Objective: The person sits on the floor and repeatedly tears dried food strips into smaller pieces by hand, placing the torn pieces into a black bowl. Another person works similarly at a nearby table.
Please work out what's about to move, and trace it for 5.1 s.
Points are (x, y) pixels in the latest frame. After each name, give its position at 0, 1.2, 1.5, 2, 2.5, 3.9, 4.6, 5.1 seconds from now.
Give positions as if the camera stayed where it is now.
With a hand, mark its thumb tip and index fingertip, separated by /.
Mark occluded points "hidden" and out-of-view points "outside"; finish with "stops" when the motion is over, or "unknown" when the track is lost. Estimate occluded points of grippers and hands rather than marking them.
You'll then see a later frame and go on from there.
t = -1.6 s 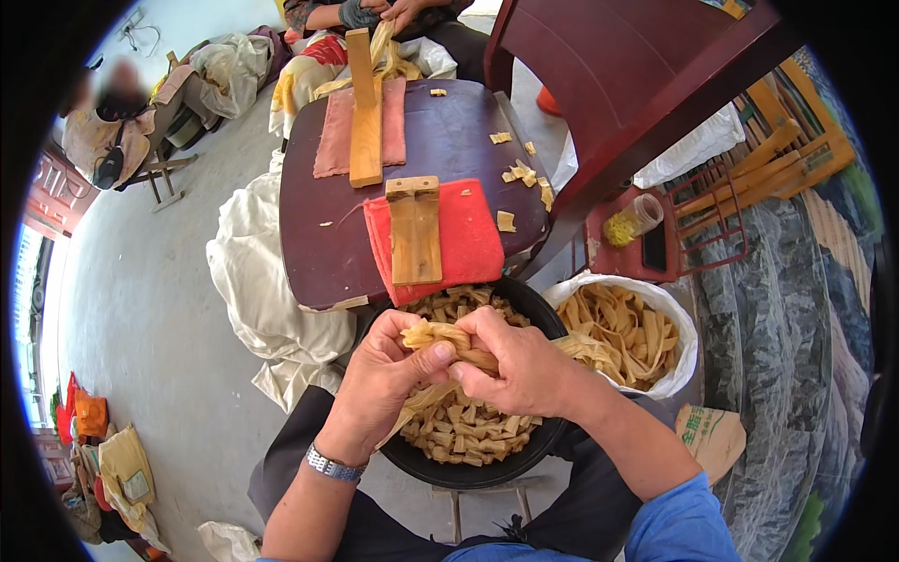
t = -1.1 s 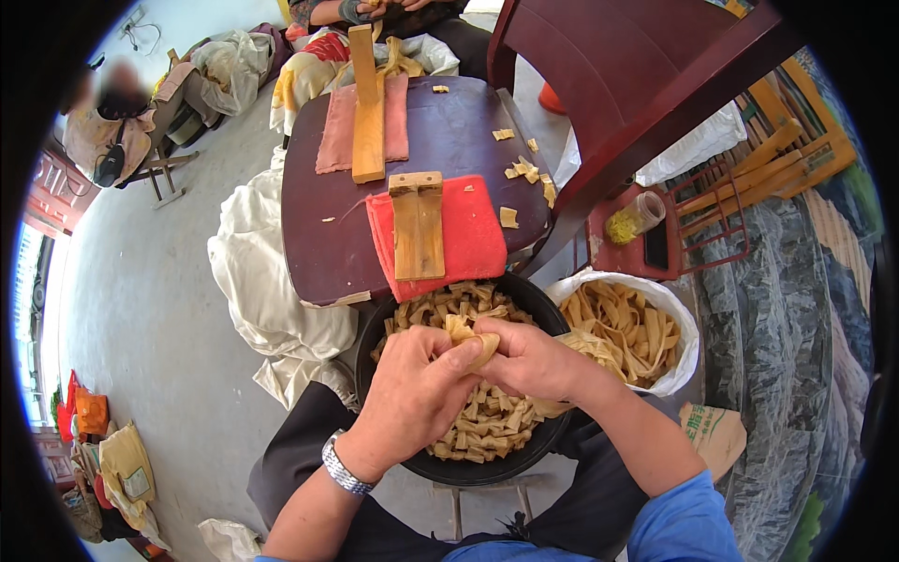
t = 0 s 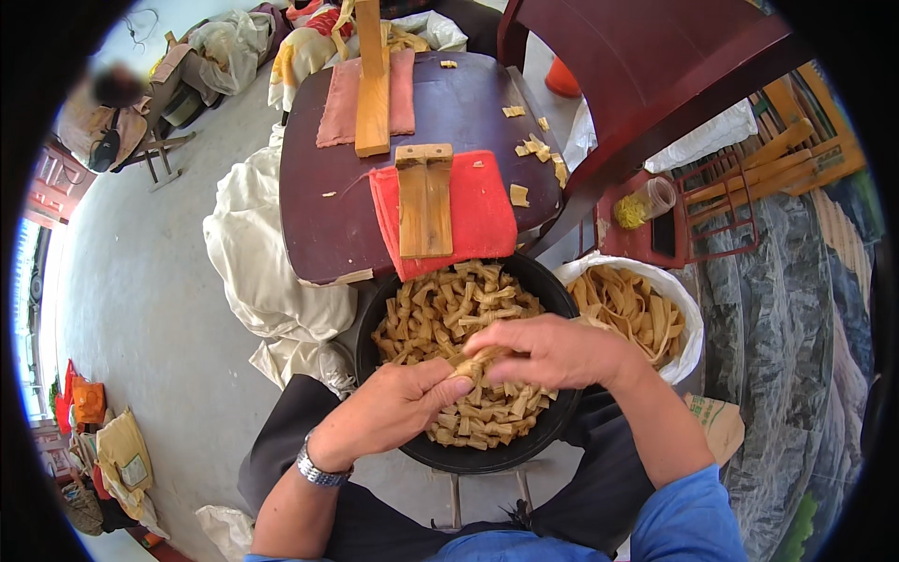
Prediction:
pale yellow tofu skin strip: (473, 367) (436, 202) (443, 235) (443, 293) (442, 297) (446, 312) (466, 302) (490, 374)
left hand: (475, 385)/(453, 400) (407, 208)/(410, 212) (411, 247)/(398, 256) (438, 273)/(445, 300) (398, 276)/(409, 291) (440, 326)/(460, 309) (467, 348)/(455, 312) (462, 401)/(448, 392)
right hand: (490, 383)/(476, 355) (468, 208)/(487, 218) (466, 242)/(491, 248) (438, 314)/(465, 297) (473, 308)/(497, 313) (459, 322)/(450, 301) (466, 319)/(481, 311) (501, 379)/(503, 374)

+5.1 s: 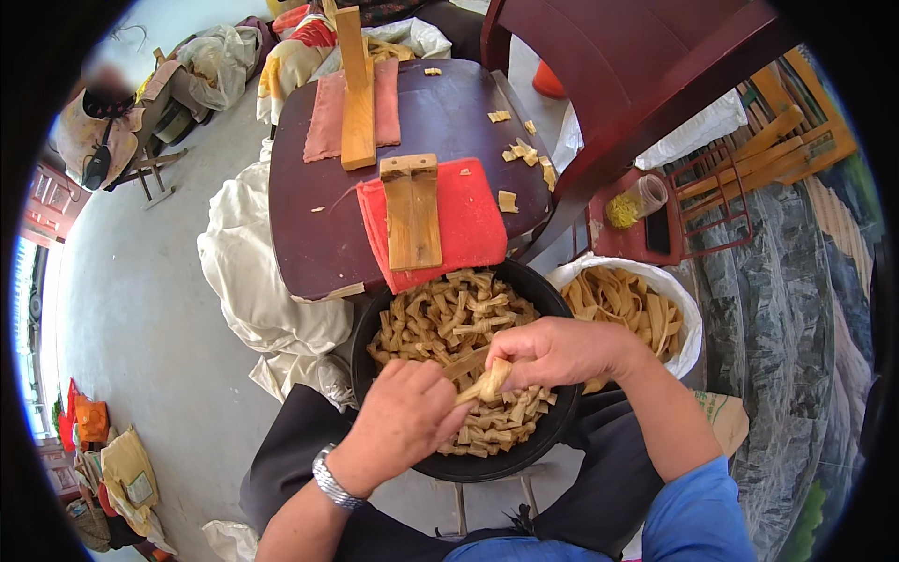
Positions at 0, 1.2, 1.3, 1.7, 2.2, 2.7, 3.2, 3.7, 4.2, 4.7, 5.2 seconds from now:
pale yellow tofu skin strip: (486, 384) (473, 438) (475, 431) (440, 232) (455, 240) (445, 322) (449, 331) (506, 271) (438, 300) (453, 322) (457, 326)
left hand: (459, 411)/(444, 404) (474, 460)/(464, 452) (466, 446)/(457, 442) (397, 232)/(403, 238) (403, 260)/(391, 265) (424, 312)/(429, 321) (398, 316)/(402, 322) (449, 345)/(451, 329) (436, 317)/(458, 310) (443, 351)/(454, 315) (455, 360)/(447, 329)
right hand: (497, 389)/(499, 383) (493, 440)/(508, 437) (494, 429)/(510, 427) (467, 240)/(470, 235) (463, 250)/(489, 256) (450, 327)/(477, 315) (478, 325)/(502, 348) (554, 254)/(509, 276) (470, 348)/(452, 301) (463, 326)/(462, 320) (467, 328)/(476, 313)

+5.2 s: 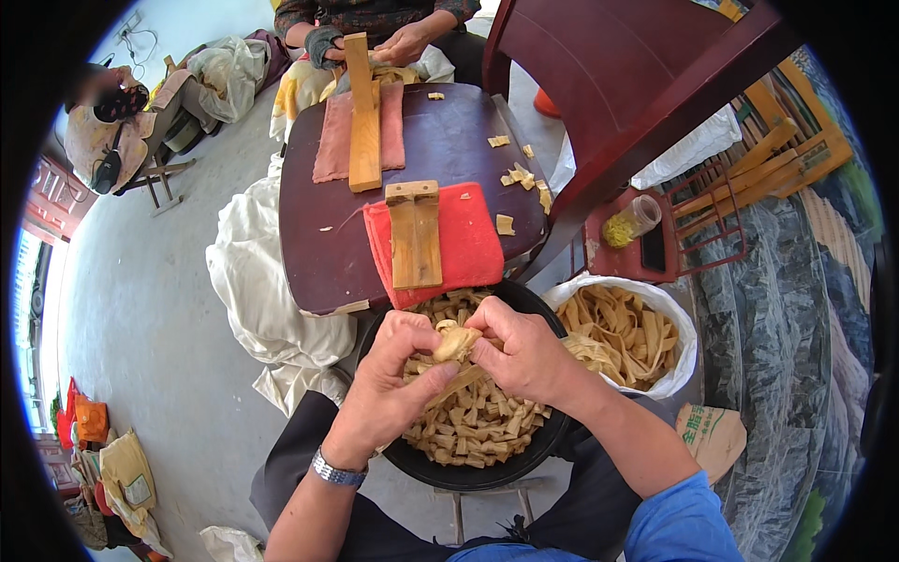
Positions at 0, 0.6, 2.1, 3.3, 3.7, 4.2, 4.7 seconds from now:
pale yellow tofu skin strip: (454, 341) (486, 397) (462, 328) (495, 283) (481, 353) (515, 411) (441, 523)
left hand: (452, 373)/(444, 344) (453, 427)/(435, 425) (413, 324)/(413, 328) (498, 375)/(494, 357) (480, 384)/(491, 390) (485, 445)/(469, 461) (421, 474)/(440, 486)
right hand: (464, 343)/(472, 330) (506, 396)/(506, 396) (473, 345)/(470, 337) (482, 230)/(458, 244) (497, 243)/(480, 264) (522, 319)/(519, 338) (500, 511)/(505, 485)

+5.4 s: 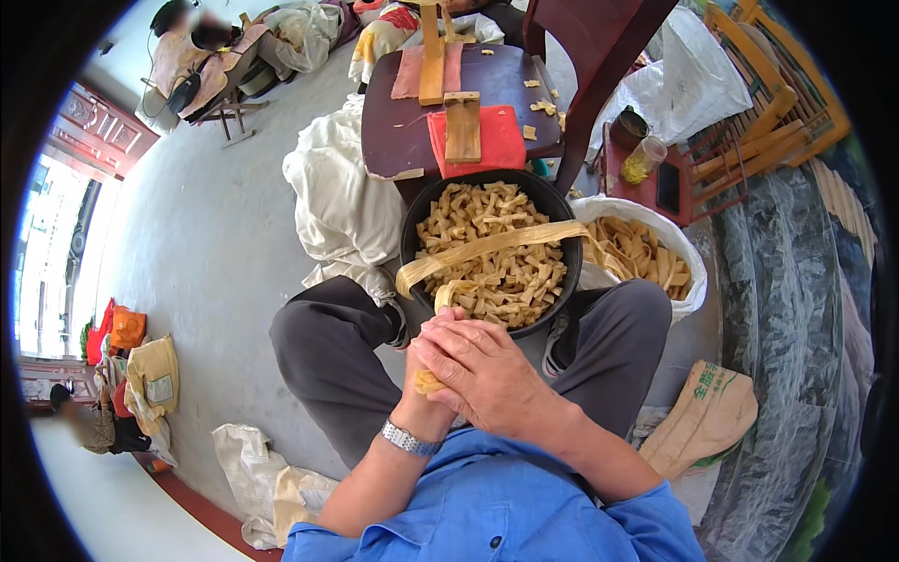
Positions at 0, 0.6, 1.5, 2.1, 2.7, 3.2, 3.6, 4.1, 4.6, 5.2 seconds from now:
pale yellow tofu skin strip: (430, 372) (473, 347) (486, 357) (481, 385) (469, 377) (473, 453) (468, 424) (501, 372) (486, 398) (488, 396)
left hand: (417, 325)/(450, 312) (484, 372)/(489, 385) (471, 375)/(481, 362) (483, 370)/(465, 381) (461, 395)/(473, 356) (460, 464)/(443, 459) (423, 432)/(436, 419) (486, 413)/(499, 375) (480, 398)/(500, 386) (478, 418)/(477, 394)
right hand: (432, 392)/(420, 345) (471, 344)/(480, 338) (480, 367)/(488, 364) (495, 365)/(483, 373) (489, 395)/(495, 387) (499, 460)/(505, 448) (510, 445)/(521, 433) (524, 414)/(495, 365) (502, 415)/(487, 388) (501, 410)/(505, 389)

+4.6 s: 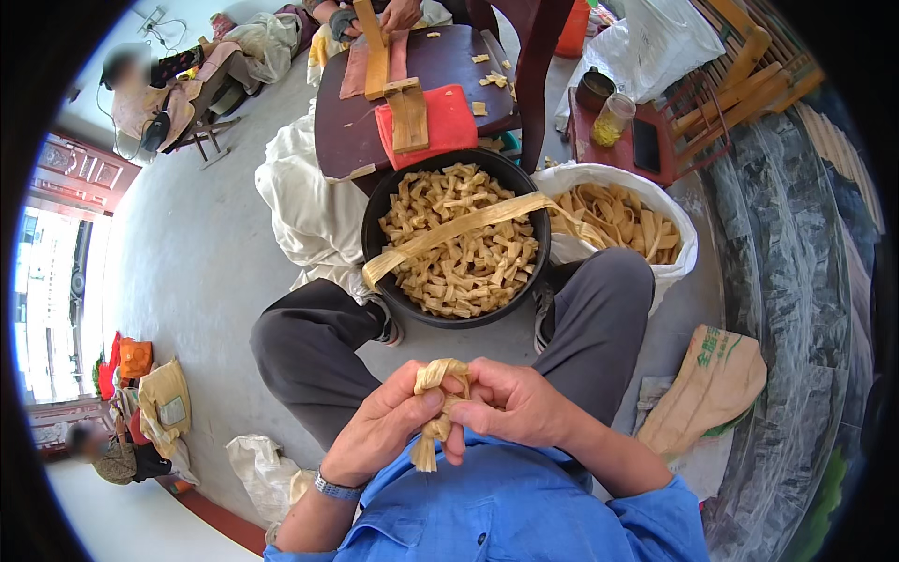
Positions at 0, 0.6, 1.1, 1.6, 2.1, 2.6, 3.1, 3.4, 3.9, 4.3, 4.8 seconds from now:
pale yellow tofu skin strip: (440, 393) (445, 390) (475, 420) (459, 381) (457, 361) (442, 355) (413, 139) (416, 117) (421, 145) (407, 139) (414, 132)
left hand: (432, 394)/(455, 379) (435, 414)/(432, 390) (449, 442)/(440, 430) (469, 399)/(466, 359) (455, 382)/(431, 393) (446, 371)/(447, 368) (387, 152)/(391, 150) (388, 121)/(393, 120) (393, 150)/(391, 156) (388, 135)/(394, 138) (395, 137)/(393, 136)
right hand: (455, 410)/(442, 382) (461, 404)/(465, 381) (486, 431)/(484, 416) (468, 387)/(484, 372) (491, 367)/(495, 352) (460, 366)/(472, 350) (439, 144)/(443, 143) (436, 113)/(459, 122) (433, 140)/(454, 146) (426, 147)/(426, 137) (438, 134)/(436, 125)

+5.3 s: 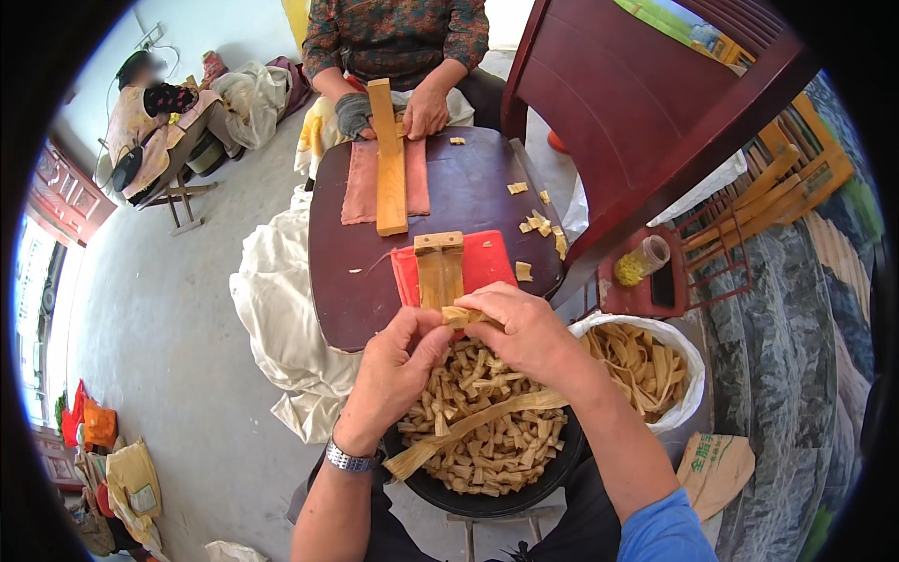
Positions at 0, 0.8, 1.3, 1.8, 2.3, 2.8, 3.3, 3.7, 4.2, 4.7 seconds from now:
pale yellow tofu skin strip: (461, 316) (437, 313) (448, 318) (463, 393) (450, 517) (444, 318) (441, 292) (443, 299) (444, 309) (452, 322)
left hand: (445, 334)/(435, 316) (432, 312)/(448, 297) (447, 341)/(442, 336) (465, 402)/(460, 387) (454, 528)/(460, 522) (425, 328)/(427, 322) (423, 302)/(426, 298) (428, 302)/(429, 298) (430, 315)/(429, 309) (427, 326)/(425, 320)
right hand: (469, 328)/(461, 298) (466, 337)/(471, 340) (479, 339)/(472, 304) (470, 394)/(482, 388) (469, 527)/(493, 509) (469, 326)/(470, 311) (465, 301)/(460, 283) (470, 311)/(466, 296) (468, 318)/(469, 315) (497, 323)/(503, 326)

